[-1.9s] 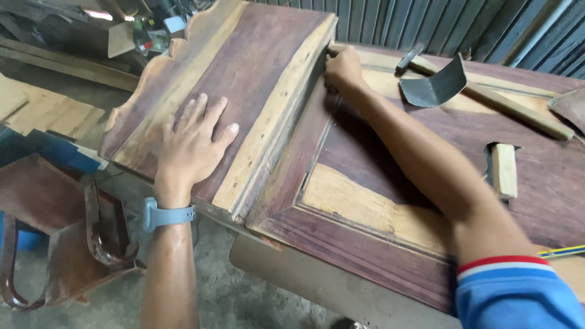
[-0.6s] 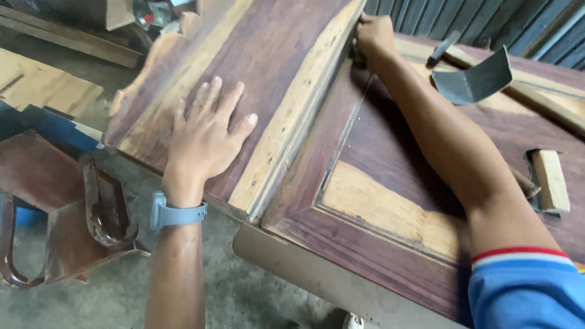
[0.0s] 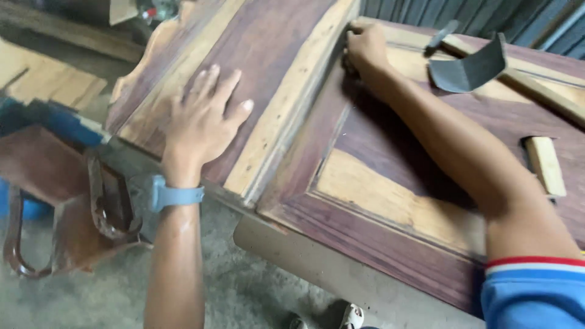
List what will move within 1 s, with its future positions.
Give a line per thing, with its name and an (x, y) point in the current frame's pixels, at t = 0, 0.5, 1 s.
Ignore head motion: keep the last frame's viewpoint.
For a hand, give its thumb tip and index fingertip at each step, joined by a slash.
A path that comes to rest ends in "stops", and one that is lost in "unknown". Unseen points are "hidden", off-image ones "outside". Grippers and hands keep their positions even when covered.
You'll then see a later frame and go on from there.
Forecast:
left hand: (251, 98)/(240, 70) (247, 96)/(237, 67) (289, 46)/(277, 32)
right hand: (355, 36)/(343, 43) (356, 43)/(340, 31) (383, 31)/(375, 37)

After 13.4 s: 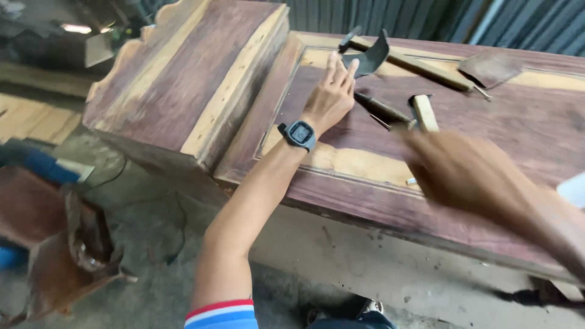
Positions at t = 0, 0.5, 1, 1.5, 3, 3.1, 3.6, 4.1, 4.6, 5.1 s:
left hand: (354, 85)/(355, 73) (361, 80)/(368, 69) (262, 79)/(268, 71) (257, 84)/(256, 83) (257, 78)/(256, 81) (255, 78)/(257, 82) (246, 78)/(255, 74) (248, 88)/(258, 60) (252, 98)/(263, 64) (249, 105)/(263, 69)
right hand: (416, 159)/(403, 139) (352, 54)/(343, 59) (317, 43)/(321, 46) (287, 37)/(289, 40) (288, 35)/(288, 45) (289, 22)/(286, 37) (284, 38)/(291, 48) (285, 37)/(284, 42) (291, 28)/(291, 42) (279, 18)/(280, 41)

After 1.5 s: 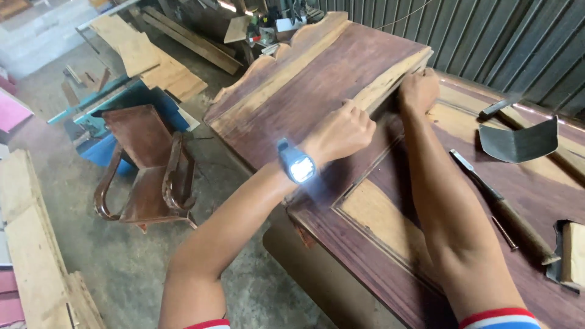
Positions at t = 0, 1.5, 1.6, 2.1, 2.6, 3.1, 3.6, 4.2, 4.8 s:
left hand: (362, 126)/(362, 124) (366, 124)/(363, 126) (364, 124)/(363, 127) (354, 121)/(365, 120) (352, 129)/(374, 104) (351, 137)/(376, 109) (346, 142)/(375, 113) (310, 67)/(296, 29) (280, 58)/(268, 49)
right hand: (414, 78)/(414, 80) (415, 79)/(411, 88) (423, 67)/(413, 79) (410, 82)/(414, 94) (412, 81)/(407, 83) (422, 71)/(416, 85) (413, 58)/(404, 80) (417, 51)/(403, 67) (432, 54)/(406, 72)

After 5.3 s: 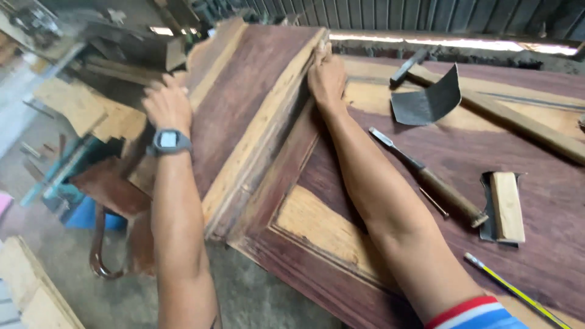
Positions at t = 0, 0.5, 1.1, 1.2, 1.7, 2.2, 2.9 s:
small folded piece of gray sandpaper: hidden (327, 33) (356, 23) (367, 18) (327, 33) (330, 31) hidden
right hand: (324, 36)/(318, 49) (326, 29)/(322, 66) (362, 23)/(359, 31) (364, 24)/(366, 18) (326, 42)/(334, 26) (329, 33)/(330, 23) (327, 34)/(335, 13)

